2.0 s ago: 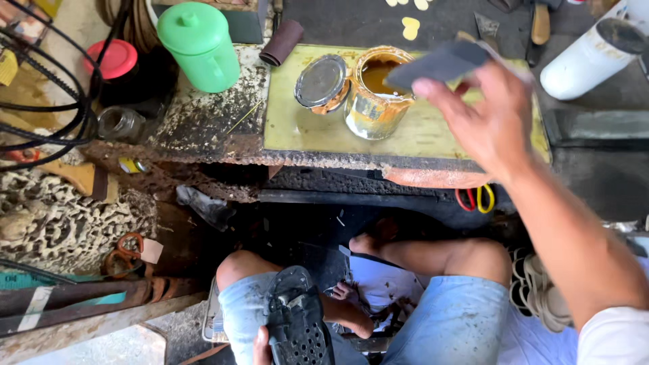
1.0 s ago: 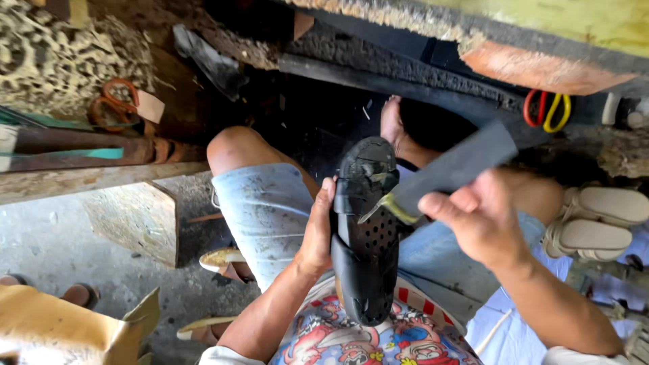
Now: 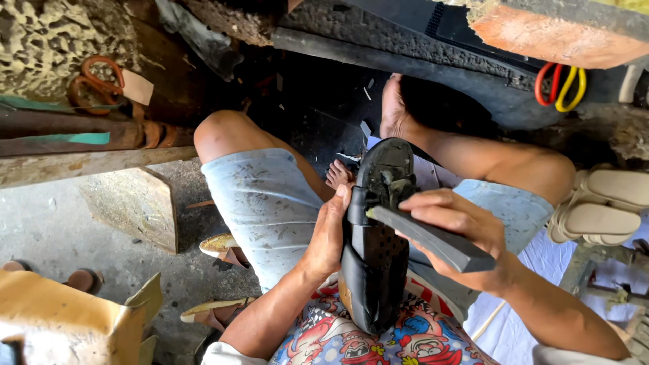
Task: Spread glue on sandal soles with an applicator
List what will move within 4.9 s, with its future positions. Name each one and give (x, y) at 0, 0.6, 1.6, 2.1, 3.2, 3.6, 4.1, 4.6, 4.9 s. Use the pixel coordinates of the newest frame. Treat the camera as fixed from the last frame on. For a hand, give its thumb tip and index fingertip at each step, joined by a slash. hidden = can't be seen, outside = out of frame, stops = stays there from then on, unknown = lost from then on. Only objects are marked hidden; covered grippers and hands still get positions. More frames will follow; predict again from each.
dark gray glue applicator strip: (431, 238) (422, 209) (473, 98) (457, 119) outside (539, 56) (429, 153) (431, 172) (419, 165)
black sandal on wooden last: (377, 238) (378, 234) (410, 134) (395, 148) (377, 137) (378, 128) (384, 133) (381, 132) (381, 125)
left hand: (347, 179)/(370, 204) (351, 175)/(372, 200) (375, 40)/(399, 86) (362, 82)/(386, 105) (333, 68)/(383, 76) (334, 65)/(384, 74) (345, 72)/(382, 92) (341, 71)/(381, 85) (339, 75)/(381, 86)
right hand: (403, 232)/(410, 212) (410, 197)/(404, 180) (445, 91)/(470, 64) (442, 124)/(438, 91) outside (499, 85)/(537, 142) (404, 157)/(417, 134) (409, 171)/(419, 153) (412, 169)/(414, 137)

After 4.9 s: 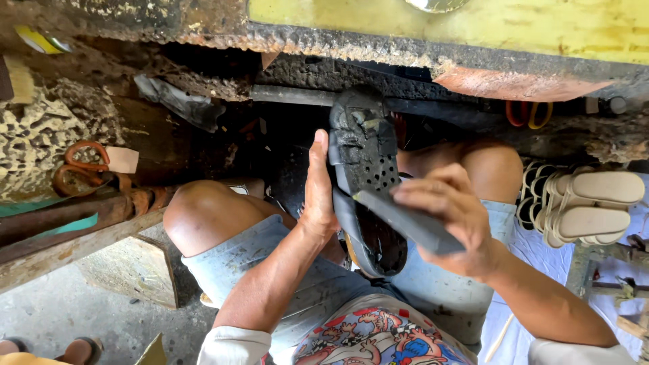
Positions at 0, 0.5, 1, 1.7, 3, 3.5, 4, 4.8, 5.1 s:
dark gray glue applicator strip: (409, 221) (479, 195) outside (538, 43) (418, 218) outside outside (405, 260) (402, 196)
black sandal on wooden last: (367, 177) (347, 153) (395, 217) (373, 192) (369, 181) (362, 190) (351, 175) (352, 171) (353, 170)
left hand: (320, 137)/(362, 139) (285, 138)/(316, 109) (347, 196)/(397, 139) (329, 156)/(367, 152) (328, 153)/(352, 152) (324, 149)/(363, 164) (310, 146)/(339, 147) (311, 147)/(326, 151) (314, 149)/(327, 149)
right hand: (403, 224)/(400, 196) (457, 196)/(466, 187) (538, 18)/(544, 102) (503, 74)/(550, 124) (396, 226)/(405, 206) outside outside/(637, 23) (388, 254)/(392, 231) (383, 204)/(390, 184)

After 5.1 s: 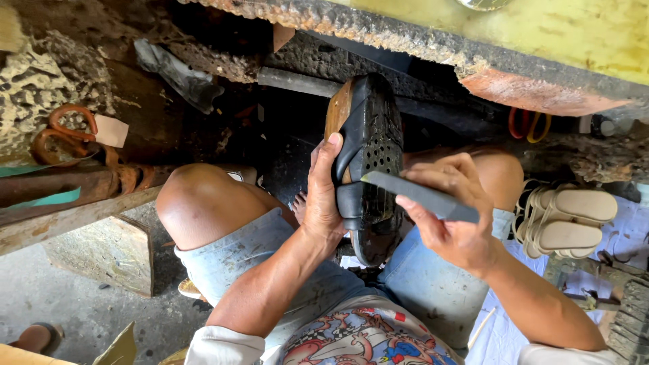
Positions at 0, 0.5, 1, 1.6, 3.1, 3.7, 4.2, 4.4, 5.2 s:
dark gray glue applicator strip: (421, 196) (423, 252) (430, 218) (423, 237) (417, 236) (402, 192) (472, 172) (454, 168) (484, 185)
black sandal on wooden last: (367, 165) (366, 166) (365, 163) (364, 163) (362, 157) (357, 155) (351, 138) (352, 130) (343, 96)
left hand: (331, 139)/(340, 140) (328, 137)/(351, 142) (335, 134)/(335, 128) (338, 138)/(332, 130) (331, 134)/(350, 129) (334, 130)/(349, 135) (324, 117)/(344, 118) (336, 105)/(350, 109) (249, 80)/(248, 70)
right hand: (399, 202)/(411, 182) (407, 245)/(413, 236) (416, 206)/(431, 196) (403, 234)/(413, 224) (392, 234)/(405, 223) (398, 188)/(407, 176) (461, 168)/(462, 177) (446, 165)/(447, 177) (480, 190)/(490, 179)

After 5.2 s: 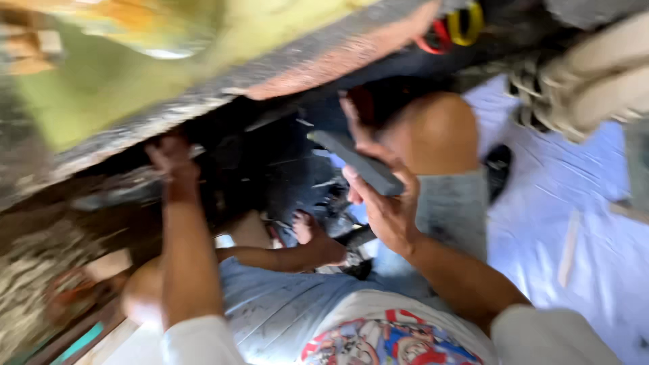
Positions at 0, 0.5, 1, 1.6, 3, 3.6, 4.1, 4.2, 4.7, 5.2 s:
dark gray glue applicator strip: (357, 162) (523, 188) (508, 163) (627, 195) outside (301, 228) (280, 303) (281, 296) (258, 245) outside
black sandal on wooden last: (222, 139) (212, 121) stops
black sandal on wooden last: (497, 172) (497, 172) (491, 177) (567, 201) (218, 258) (209, 273) (210, 277) (212, 276) (215, 276) (217, 270)
left hand: (184, 155)/(180, 147) (180, 134)/(169, 119) (244, 223)/(226, 212) (433, 194)/(430, 155) (189, 223)/(237, 187) (212, 218)/(253, 197) (216, 222)/(256, 190) (217, 221)/(255, 190) (215, 214)/(265, 195) (197, 216)/(248, 188)
right hand: (354, 170)/(362, 152) (507, 188)/(535, 179) (491, 165)/(514, 160) (569, 202)/(594, 181) outside (297, 263)/(312, 237) (269, 304)/(259, 283) (270, 304)/(264, 282) (250, 245)/(250, 231) outside

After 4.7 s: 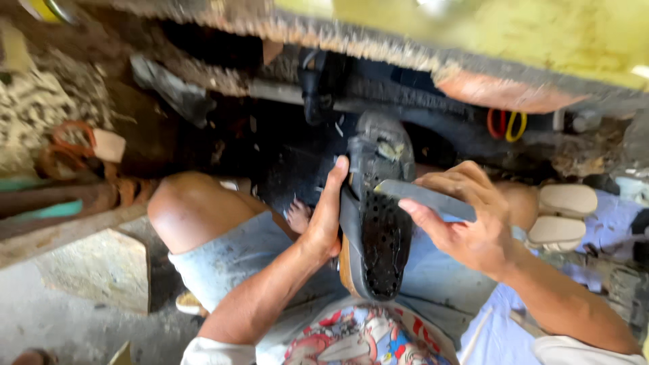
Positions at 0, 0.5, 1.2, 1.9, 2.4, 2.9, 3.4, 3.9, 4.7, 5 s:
dark gray glue applicator strip: (426, 200) outside (437, 225) (433, 271) (429, 237) (430, 274) (429, 266) (439, 241) (430, 208) outside
black sandal on wooden last: (377, 208) (365, 199) (378, 206) (378, 207) (376, 206) (378, 203) (377, 205) (369, 193) (373, 196) (378, 203)
left hand: (342, 159)/(379, 168) (329, 151)/(371, 154) (339, 162)/(378, 168) (339, 164)/(360, 153) (341, 166)/(375, 172) (341, 162)/(373, 172) (341, 163)/(374, 174) (330, 160)/(359, 166) (338, 165)/(365, 169) (342, 166)/(367, 164)
right hand: (411, 197)/(429, 185) outside (416, 246)/(448, 248) (400, 270)/(411, 245) (399, 240)/(413, 223) (402, 269)/(414, 247) (399, 259)/(413, 240) (409, 249)/(445, 265) (405, 214)/(415, 206) (555, 54)/(600, 116)

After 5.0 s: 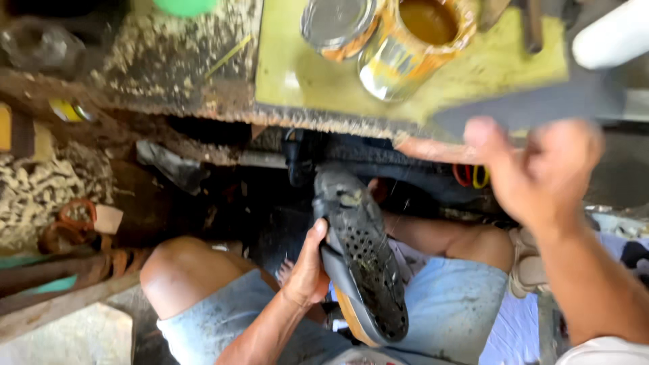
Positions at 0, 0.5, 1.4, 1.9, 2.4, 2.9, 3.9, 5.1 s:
dark gray glue applicator strip: (527, 106) (477, 171) (403, 266) (400, 269) (393, 275) (401, 271) (487, 11) (407, 275)
black sandal on wooden last: (360, 255) (351, 259) (361, 268) (358, 266) (356, 264) (357, 262) (352, 263) (353, 270)
left hand: (324, 224)/(347, 220) (310, 212)/(349, 213) (322, 227)/(354, 227) (324, 229)/(348, 220) (323, 229)/(346, 218) (323, 228)/(346, 220) (308, 217)/(340, 215) (324, 228)/(347, 227)

